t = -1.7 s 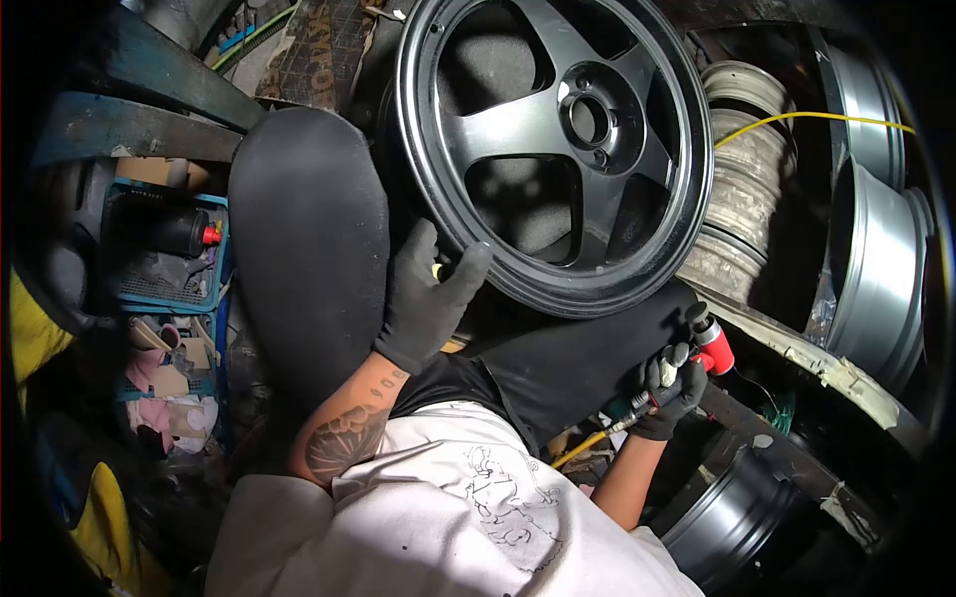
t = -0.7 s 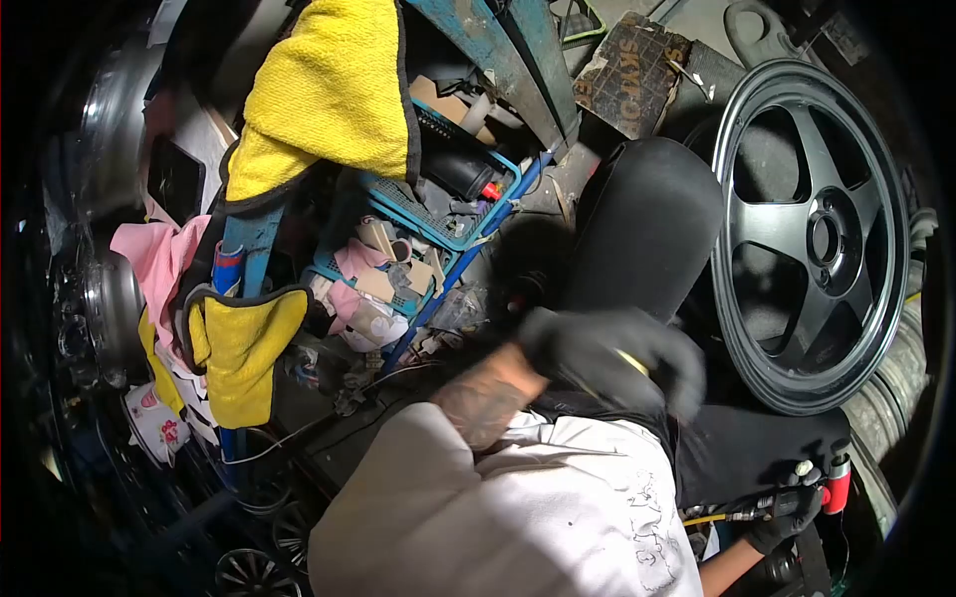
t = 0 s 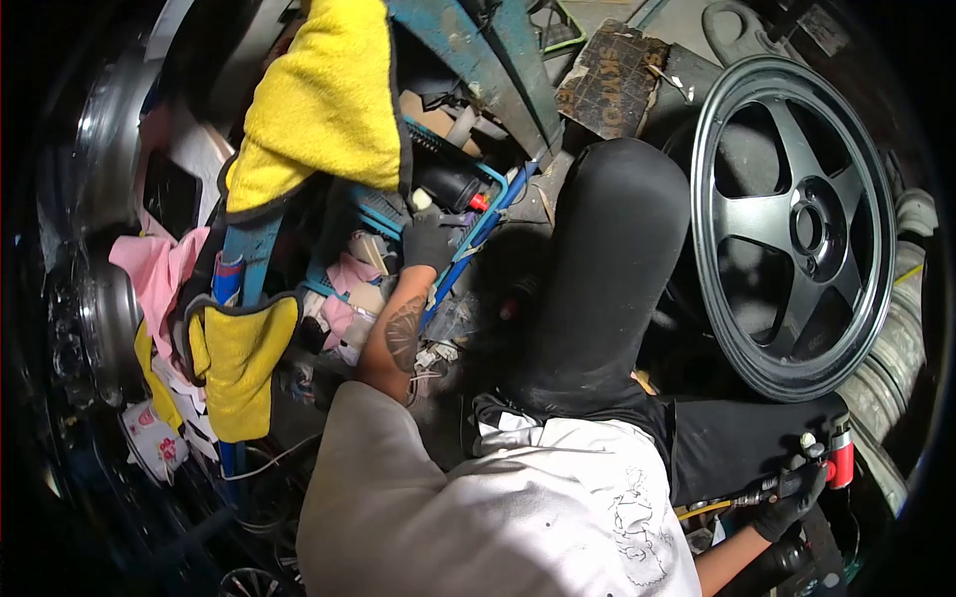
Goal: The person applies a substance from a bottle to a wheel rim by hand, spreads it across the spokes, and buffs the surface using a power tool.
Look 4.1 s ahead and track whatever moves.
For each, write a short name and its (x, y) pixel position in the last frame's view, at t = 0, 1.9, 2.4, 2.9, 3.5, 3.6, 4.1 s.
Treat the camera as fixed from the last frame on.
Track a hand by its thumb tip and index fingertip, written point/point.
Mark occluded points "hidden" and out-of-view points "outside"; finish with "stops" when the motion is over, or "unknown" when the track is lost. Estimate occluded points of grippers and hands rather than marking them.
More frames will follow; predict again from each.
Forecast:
red pneumatic polisher: (838, 460) (829, 471) (830, 484) (834, 476) stops
left hand: (451, 245)/(444, 231) (533, 240)/(534, 240) (761, 494)/(777, 485) (763, 489)/(765, 480) stops
right hand: (822, 468)/(821, 443) (819, 478)/(808, 448) (831, 495)/(815, 459) (833, 485)/(814, 457) stops

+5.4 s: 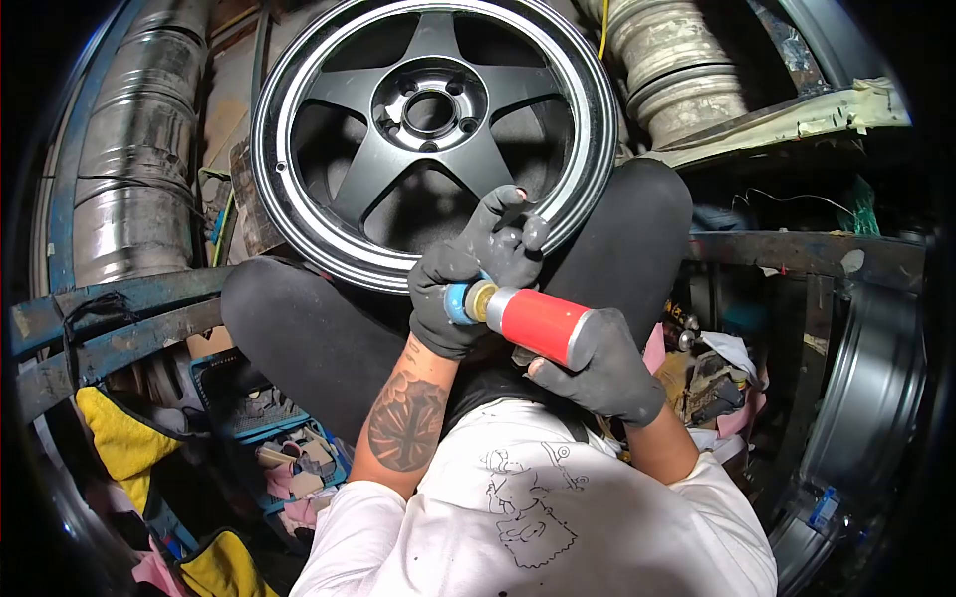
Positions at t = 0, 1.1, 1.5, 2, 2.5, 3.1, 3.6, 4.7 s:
red pneumatic polisher: (538, 324) (567, 297) (567, 308) (575, 310) (566, 306) (582, 321) (574, 310) (548, 302)
small blue polishing pad: (457, 303) (522, 240) (521, 238) (525, 245) (526, 240) (539, 246) (529, 241) (520, 238)
left hand: (455, 265)/(519, 192) (515, 240)/(542, 233) (511, 240)/(520, 193) (461, 218)/(511, 192) (512, 237)/(550, 220) (405, 205)/(472, 176) (468, 221)/(531, 216) (512, 240)/(534, 226)
right hand: (522, 373)/(530, 350) (542, 328)/(564, 301) (537, 333)/(556, 308) (544, 333)/(561, 308) (535, 331)/(555, 306) (547, 339)/(566, 312) (535, 335)/(561, 313) (524, 325)/(541, 300)

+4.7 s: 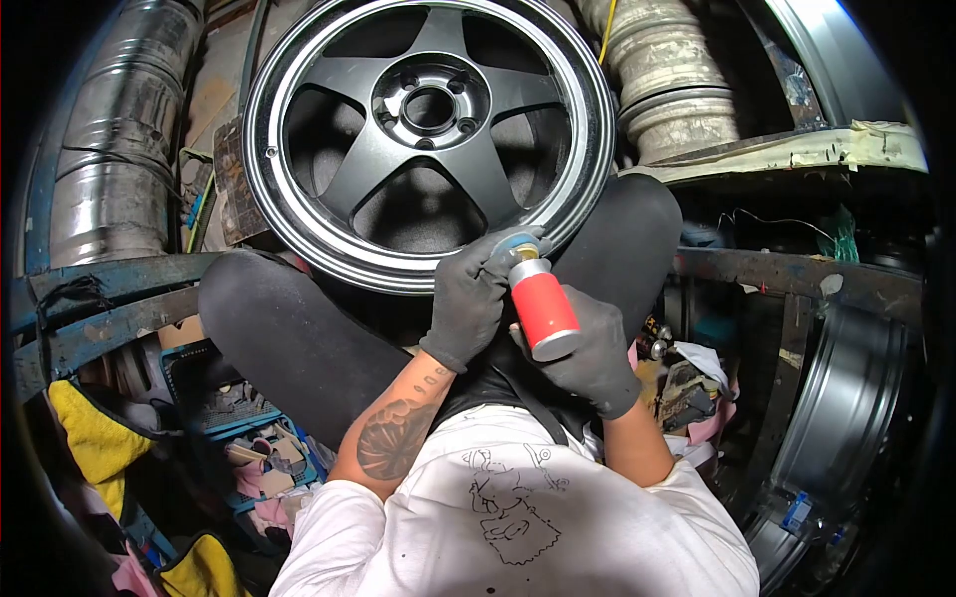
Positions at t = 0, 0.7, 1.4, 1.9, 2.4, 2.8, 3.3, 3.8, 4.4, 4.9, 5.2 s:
red pneumatic polisher: (544, 309) (572, 313) (563, 312) (565, 305) (562, 302) (574, 306) (600, 300) (621, 343) (592, 422) (564, 381) (564, 381)
black bottle with red cap: hidden hidden hidden hidden hidden hidden (205, 377) (205, 377) (217, 369) (220, 413) (181, 378)
small blue polishing pad: (520, 245) (529, 245) (528, 245) (524, 240) (525, 233) (530, 239) (548, 243) (559, 317) (539, 404) (513, 379) (513, 379)
left hand: (514, 246)/(532, 233) (451, 220)/(504, 193) (495, 231)/(542, 225) (495, 235)/(537, 219) (479, 234)/(509, 199) (421, 212)/(473, 181) (441, 217)/(473, 184) (212, 381)/(235, 364) (221, 358)/(234, 374) (218, 423)/(232, 395) (150, 406)/(173, 283)
right hand: (518, 331)/(536, 307) (534, 333)/(557, 314) (525, 336)/(544, 309) (522, 330)/(546, 305) (528, 322)/(545, 301) (539, 323)/(557, 306) (556, 326)/(572, 318) (596, 368)/(591, 365) (582, 449)/(587, 419) (633, 365)/(631, 334) (493, 248)/(442, 159)

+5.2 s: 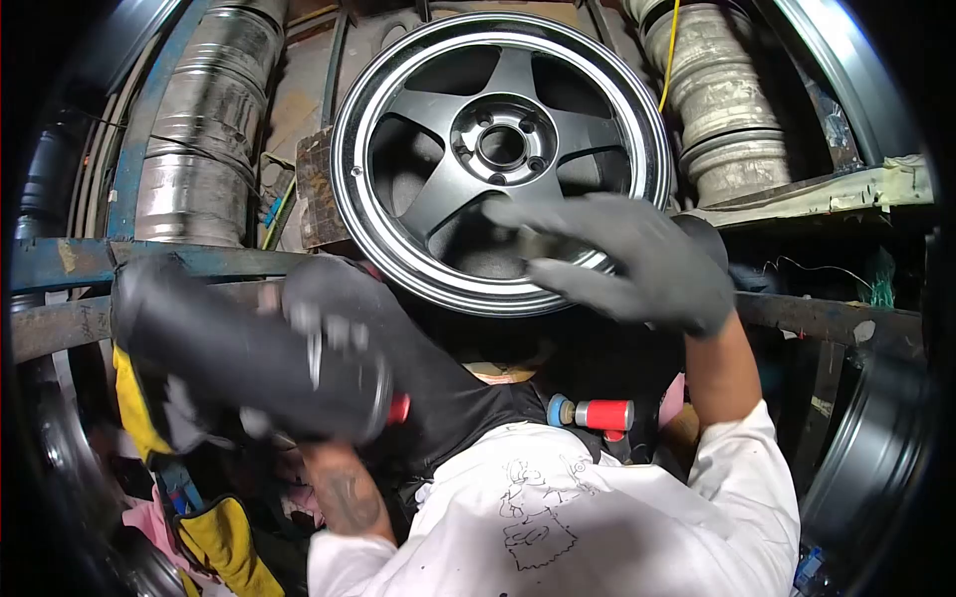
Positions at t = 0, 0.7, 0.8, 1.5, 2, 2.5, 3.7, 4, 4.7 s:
black bottle with red cap: (254, 355) (416, 62) (417, 66) (314, 49) (328, 49) (392, 57) (370, 71) stops
left hand: (229, 370)/(270, 274) (350, 41)/(413, 37) (342, 39)/(404, 33) (299, 31)/(325, 27) (293, 31)/(338, 16) (274, 22)/(317, 12) (289, 50)/(309, 39) (295, 57)/(311, 45) (305, 62)/(316, 51)
right hand: (541, 281)/(506, 204) (472, 107)/(485, 73) (467, 110)/(476, 79) (479, 127)/(446, 121) (509, 109)/(432, 115) (568, 234)/(514, 203) (582, 250)/(554, 243) (563, 260)/(540, 245) (573, 231)/(530, 231)

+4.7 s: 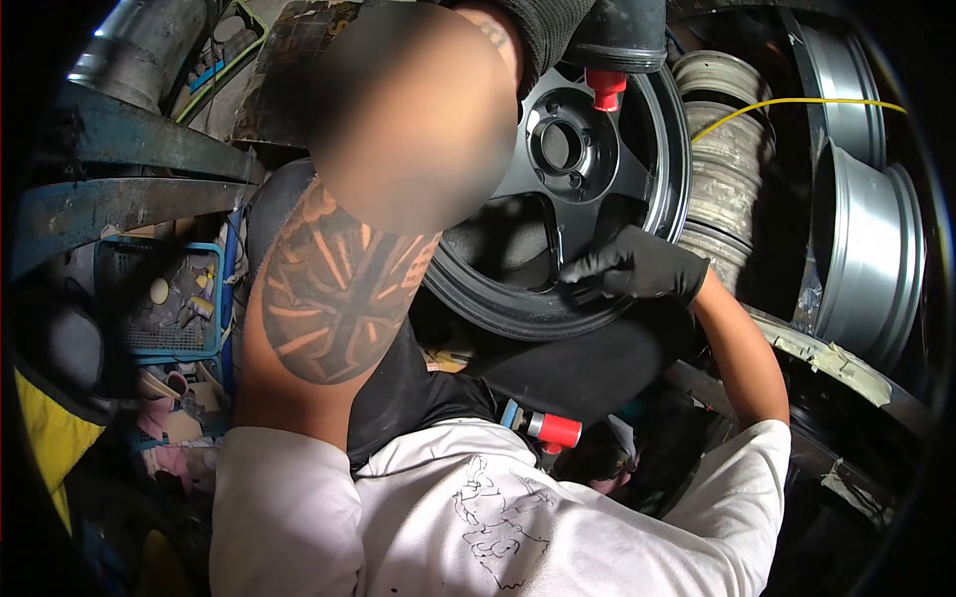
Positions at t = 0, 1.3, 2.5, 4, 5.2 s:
black bottle with red cap: (615, 27) outside outside outside outside
left hand: outside (581, 16)/outside outside unknown
right hand: (606, 278)/(565, 257) (596, 266)/(585, 225) (598, 319)/(571, 270) (498, 333)/(477, 273) (648, 178)/(587, 107)

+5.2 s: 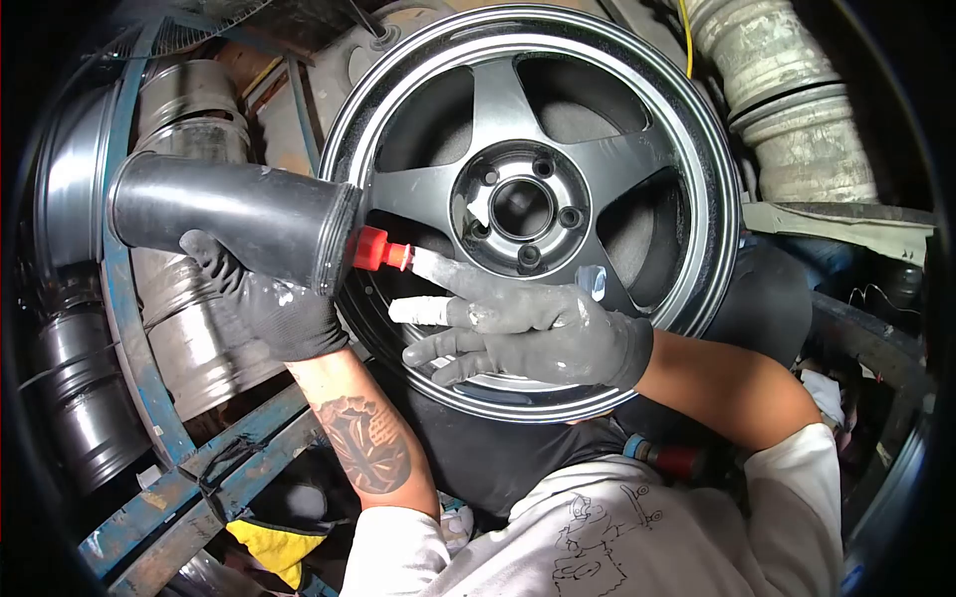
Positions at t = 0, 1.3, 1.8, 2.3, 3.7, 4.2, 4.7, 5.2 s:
black bottle with red cap: (242, 221) (285, 200) (285, 237) (284, 239) (285, 209) (294, 201) (246, 237) (234, 242)
left hand: (198, 254)/(226, 196) (240, 191)/(293, 173) (238, 241)/(286, 217) (234, 239)/(280, 210) (244, 210)/(274, 187) (287, 229)/(265, 185) (205, 249)/(228, 212) (207, 250)/(213, 224)
right hand: (472, 312)/(411, 266) (585, 99)/(540, 66) (540, 171)/(503, 129) (533, 188)/(508, 152) (694, 225)/(673, 158) (646, 247)/(634, 181) (634, 253)/(631, 217) (678, 114)/(690, 47)

